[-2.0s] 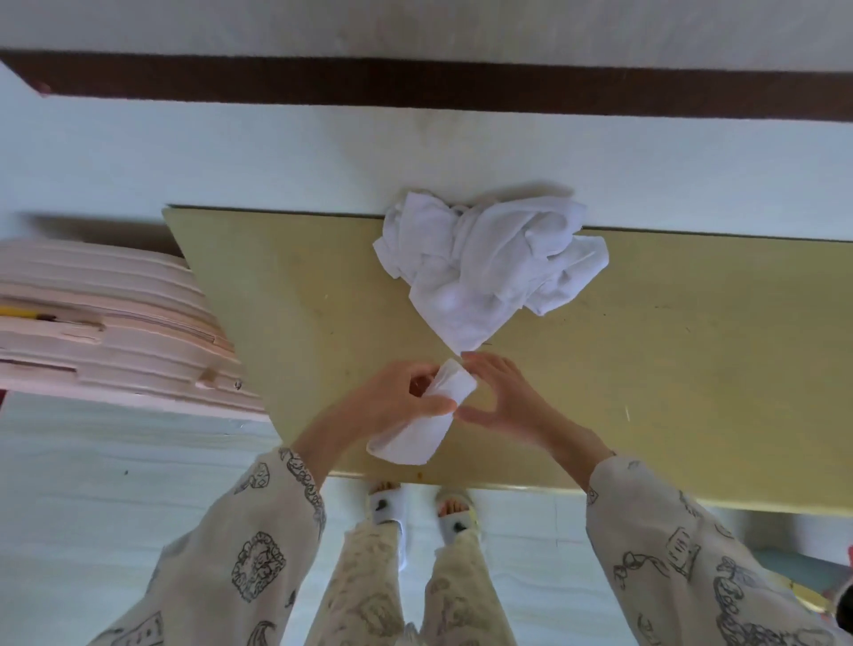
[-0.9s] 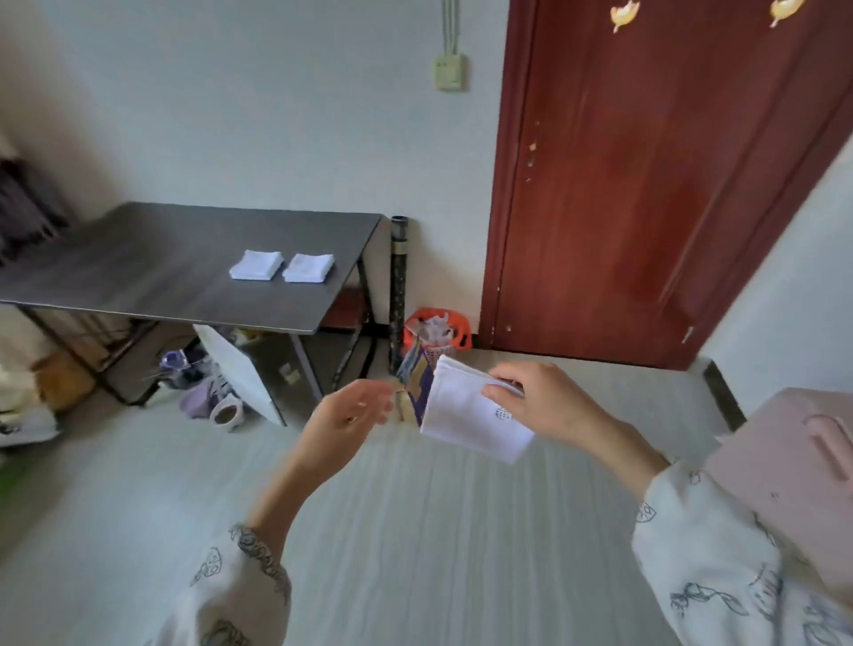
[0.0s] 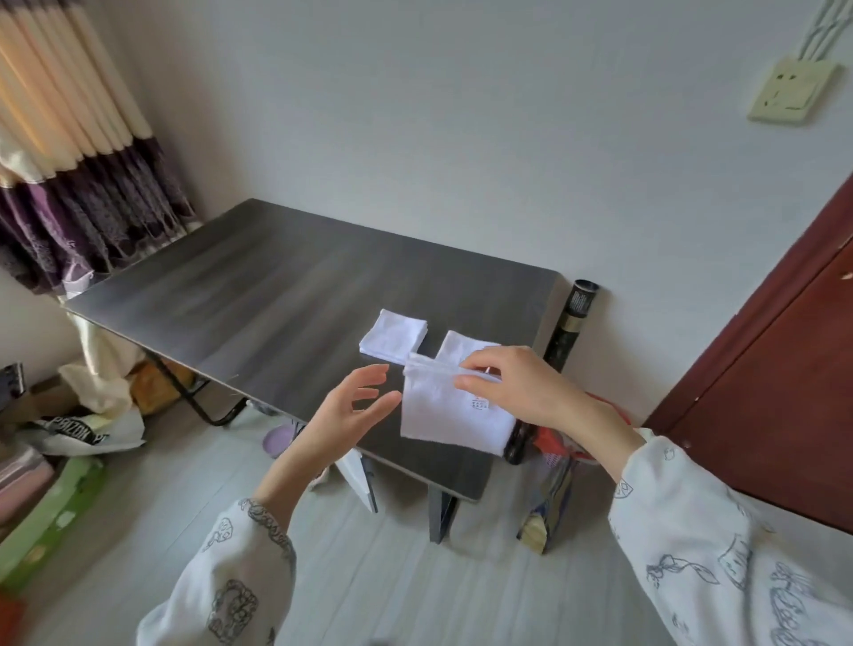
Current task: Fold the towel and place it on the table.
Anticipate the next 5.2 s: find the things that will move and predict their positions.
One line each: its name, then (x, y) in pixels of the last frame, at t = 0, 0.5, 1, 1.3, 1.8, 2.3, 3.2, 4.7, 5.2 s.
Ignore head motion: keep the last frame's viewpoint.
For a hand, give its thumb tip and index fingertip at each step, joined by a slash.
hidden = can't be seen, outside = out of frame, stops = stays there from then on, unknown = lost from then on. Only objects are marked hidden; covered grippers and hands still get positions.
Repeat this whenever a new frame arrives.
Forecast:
white towel with small embroidered logo: (453, 406) (369, 283) (375, 281) (379, 290) (381, 298) (383, 298) (431, 351) hidden hidden
left hand: (397, 393)/(393, 370) (371, 308)/(372, 314) (378, 303)/(378, 308) (379, 311)/(379, 317) (378, 317)/(378, 321) (378, 312)/(374, 316) (628, 516)/(647, 528) unknown
right hand: (453, 377)/(455, 384) (395, 299)/(400, 309) (401, 298)/(403, 304) (402, 308)/(405, 314) (409, 314)/(405, 318) (417, 315)/(419, 314) outside/(719, 643) unknown

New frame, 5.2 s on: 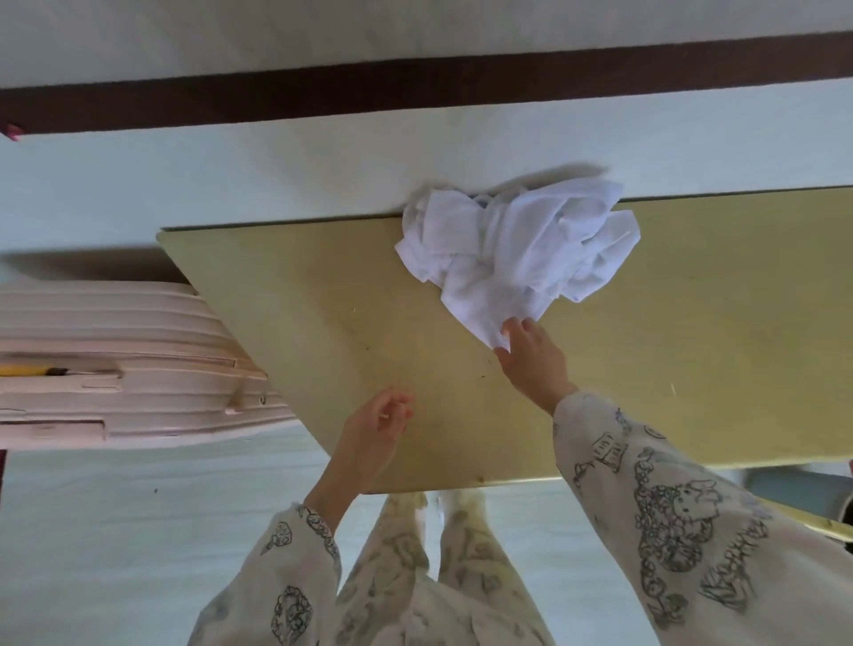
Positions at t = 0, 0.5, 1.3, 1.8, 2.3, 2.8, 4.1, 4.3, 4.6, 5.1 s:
plain white towel: (490, 301) (536, 233) (615, 305) (461, 305) (453, 361) (407, 322) (439, 385) stops
left hand: (402, 402)/(414, 400) (445, 329)/(445, 299) (522, 225)/(538, 237) (379, 214)/(376, 239) (318, 323)/(330, 326) (284, 264)/(298, 256) (360, 360)/(357, 360) (360, 352)/(353, 355) stops
right hand: (504, 340)/(505, 329) (549, 272)/(552, 275) (730, 124)/(711, 113) (589, 205)/(592, 184) (584, 254)/(609, 293) (586, 222)/(573, 236) (516, 338)/(518, 339) (516, 336)/(520, 338) stops

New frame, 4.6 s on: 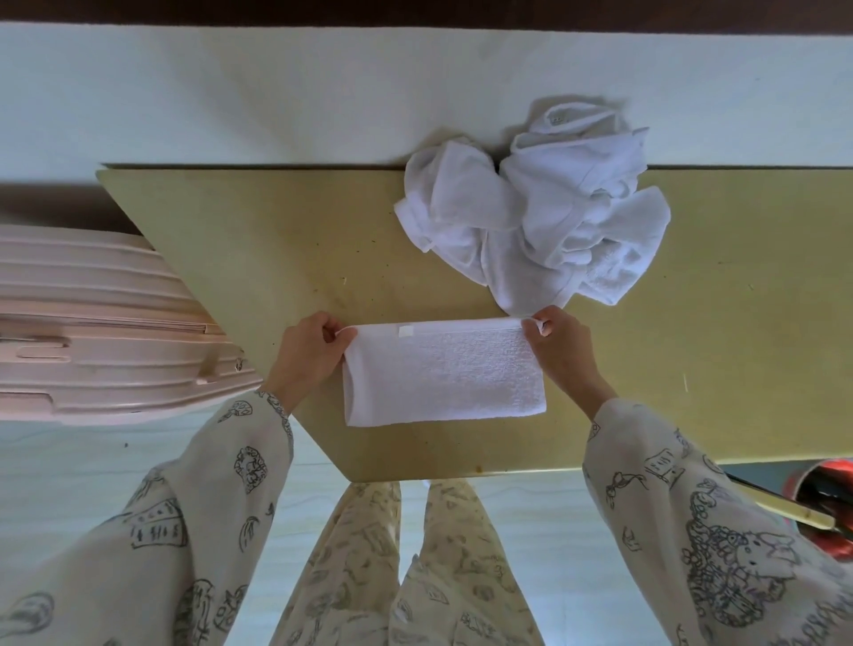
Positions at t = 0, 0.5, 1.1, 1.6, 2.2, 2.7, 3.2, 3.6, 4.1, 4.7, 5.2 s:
left hand: (351, 326)/(342, 335) (356, 331)/(341, 335) (347, 333)/(344, 336) (347, 335)/(340, 338) (345, 360)/(336, 368) (341, 367)/(329, 371) (413, 370)/(404, 335) (435, 378)/(409, 332) (413, 382)/(416, 354) (369, 367)/(334, 364) (370, 365)/(340, 360)
right hand: (529, 319)/(532, 318) (525, 317)/(535, 317) (515, 319)/(539, 305) (456, 357)/(465, 323) (424, 346)/(429, 316) (427, 347)/(433, 315) (460, 365)/(464, 325) (471, 368)/(480, 324) (437, 362)/(440, 320) (414, 378)/(417, 340) (412, 382)/(413, 338)

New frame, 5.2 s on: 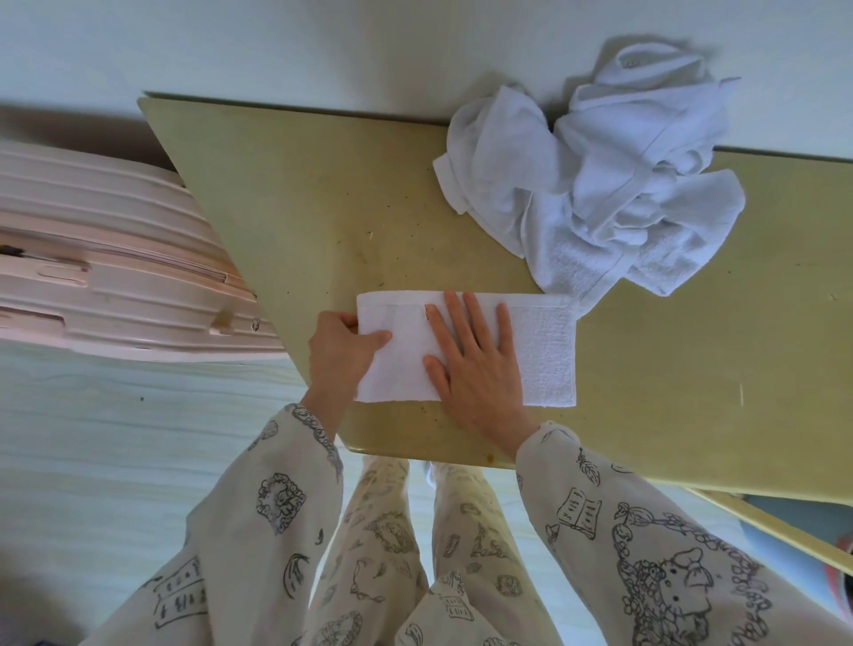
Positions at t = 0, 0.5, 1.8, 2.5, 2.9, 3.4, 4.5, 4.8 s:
plain white towel: (464, 348) (465, 345) (533, 350) (528, 350) (517, 349) (513, 350) stops
left hand: (387, 328)/(356, 320) (374, 312)/(379, 308) (537, 324)/(547, 307) (512, 367)/(513, 312) (492, 368)/(502, 336) (488, 356)/(488, 313) (493, 309)/(464, 303) (486, 327)/(475, 310)
right hand: (430, 353)/(437, 307) (424, 356)/(435, 309) (564, 347)/(559, 352) (576, 344)/(578, 338) (531, 355)/(541, 313) (528, 353)/(546, 308) (525, 355)/(535, 308) (523, 356)/(533, 309)

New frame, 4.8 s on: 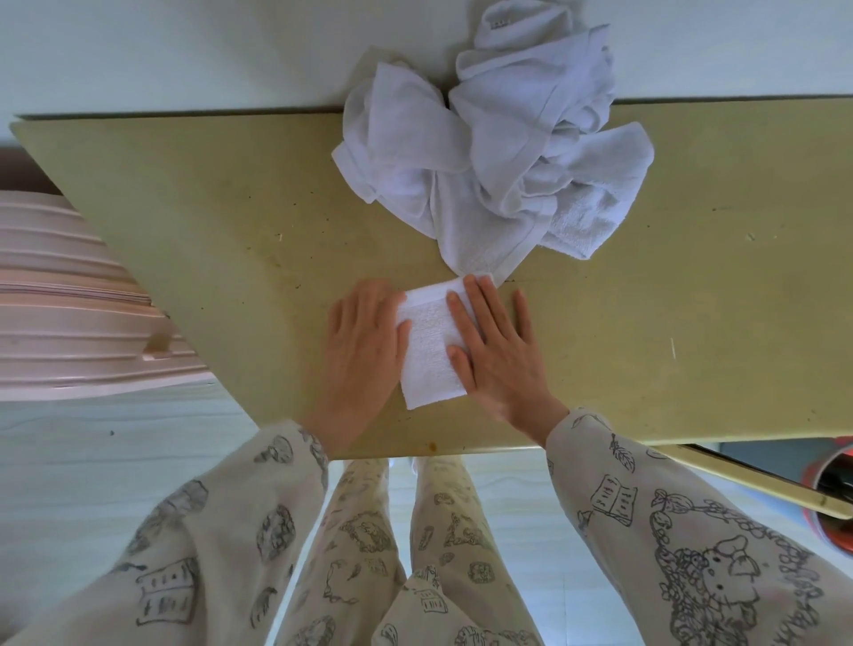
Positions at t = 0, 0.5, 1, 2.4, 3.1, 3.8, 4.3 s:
plain white towel: (437, 341) (437, 341) (443, 344) (116, 631) hidden hidden hidden
left hand: (405, 316)/(394, 300) (438, 373)/(402, 313) (401, 322)/(387, 289) (139, 551)/(142, 529) unknown
right hand: (452, 339)/(458, 291) (453, 340)/(460, 290) (497, 321)/(509, 312) (208, 486)/(239, 475) unknown

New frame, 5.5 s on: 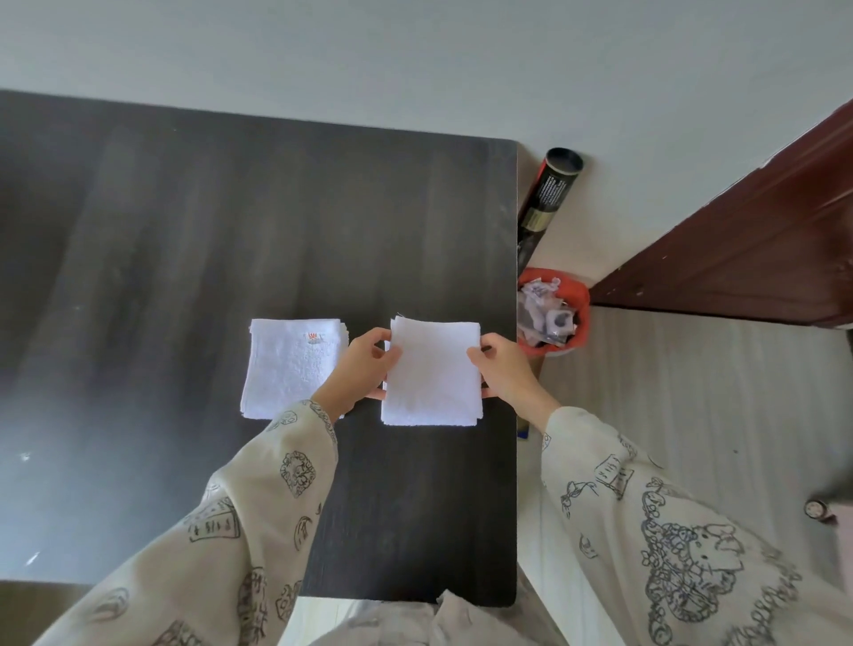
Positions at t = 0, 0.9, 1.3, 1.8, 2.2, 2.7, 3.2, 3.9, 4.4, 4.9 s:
plain white towel: (433, 373) (431, 377) (432, 380) (430, 378) (430, 379) (462, 421) hidden hidden hidden hidden
left hand: (398, 345)/(402, 341) (392, 357)/(386, 352) (394, 356)/(388, 346) (392, 356)/(387, 347) (386, 357)/(376, 348) (559, 446)/(564, 431) outside outside outside outside
right hand: (471, 347)/(467, 349) (464, 361)/(468, 358) (470, 361)/(473, 358) (471, 355)/(472, 349) (473, 369)/(480, 362) (670, 488)/(658, 485) outside outside outside outside

